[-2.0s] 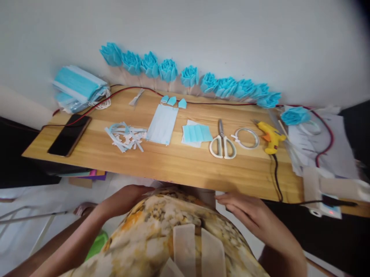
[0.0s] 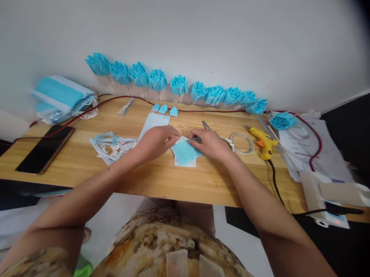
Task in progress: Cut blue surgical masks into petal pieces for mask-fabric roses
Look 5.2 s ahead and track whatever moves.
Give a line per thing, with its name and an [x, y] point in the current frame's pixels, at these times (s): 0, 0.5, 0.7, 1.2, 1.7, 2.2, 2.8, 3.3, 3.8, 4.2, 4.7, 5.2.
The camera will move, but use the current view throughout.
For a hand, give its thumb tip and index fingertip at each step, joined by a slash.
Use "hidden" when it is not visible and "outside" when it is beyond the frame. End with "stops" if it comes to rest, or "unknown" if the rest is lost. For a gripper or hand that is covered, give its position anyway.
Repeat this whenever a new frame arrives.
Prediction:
blue mask fabric piece with white backing: [186, 152] [187, 154] [188, 151] [190, 146] [194, 142] [193, 124] [179, 129] [182, 133] [185, 133] [185, 133] [185, 137] [187, 133]
left hand: [176, 138]/[178, 139] [161, 137]/[160, 141] [161, 127]/[161, 131] [166, 124]/[170, 122] [190, 143]/[192, 127] [179, 129]/[181, 119] [181, 123]/[181, 129] [187, 131]/[188, 135] [189, 134]/[191, 137] [183, 123]/[185, 133] [186, 134]/[182, 139] [189, 138]/[183, 137]
right hand: [190, 141]/[190, 142] [188, 142]/[184, 139] [189, 139]/[183, 138] [194, 133]/[185, 126] [200, 121]/[194, 112] [204, 118]/[205, 121] [185, 144]/[177, 144] [191, 133]/[189, 134] [193, 131]/[191, 132] [194, 131]/[190, 125] [188, 135]/[185, 127] [192, 130]/[193, 135]

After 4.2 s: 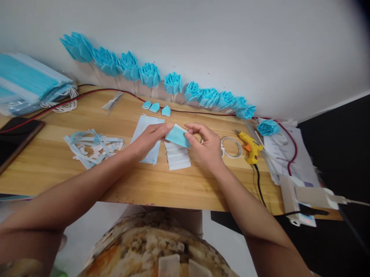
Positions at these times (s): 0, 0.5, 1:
left hand: [176, 125]/[177, 136] [178, 137]/[173, 142] [181, 142]/[175, 140]
right hand: [186, 133]/[183, 127] [181, 137]/[177, 129] [185, 133]/[186, 138]

